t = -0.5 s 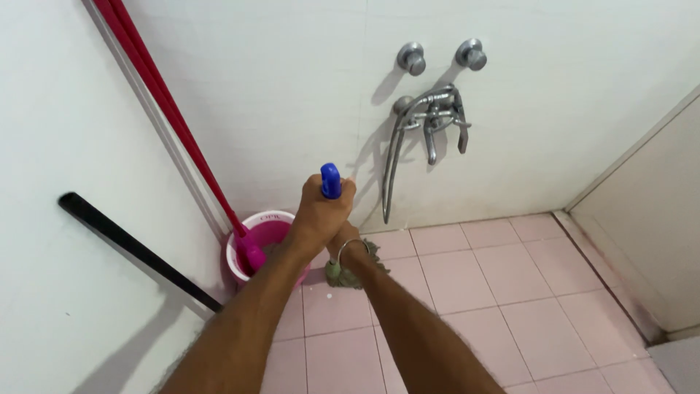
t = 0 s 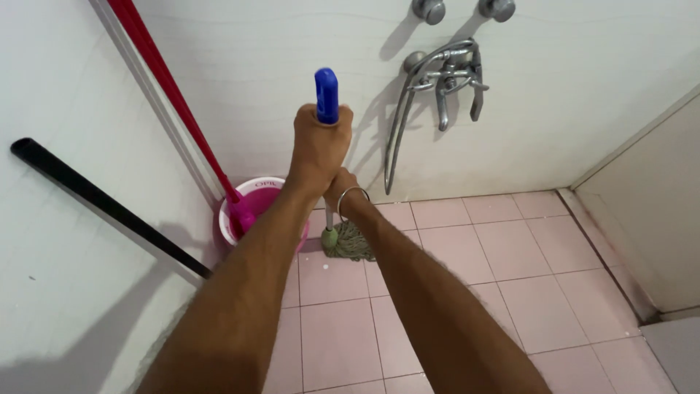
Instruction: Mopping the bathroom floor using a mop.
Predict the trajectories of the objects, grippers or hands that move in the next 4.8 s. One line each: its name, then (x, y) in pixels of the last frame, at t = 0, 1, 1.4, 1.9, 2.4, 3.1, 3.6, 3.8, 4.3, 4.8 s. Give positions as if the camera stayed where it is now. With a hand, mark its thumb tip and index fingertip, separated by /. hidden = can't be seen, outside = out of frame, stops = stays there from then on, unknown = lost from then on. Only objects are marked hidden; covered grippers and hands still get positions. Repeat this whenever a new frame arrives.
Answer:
string mop with blue grip: (329, 192) (330, 167) (323, 180) (337, 168) (316, 49) outside outside outside (196, 86) (232, 123)
left hand: (346, 111)/(337, 140) (341, 68)/(333, 98) (332, 93)/(326, 123) (359, 66)/(342, 104) outside unknown
right hand: (317, 182)/(325, 184) (328, 175)/(332, 166) (312, 179)/(322, 176) (329, 164)/(334, 163) (306, 73)/(311, 67) outside outside (176, 32)/(181, 20) (208, 112)/(209, 101) (235, 125)/(237, 117)

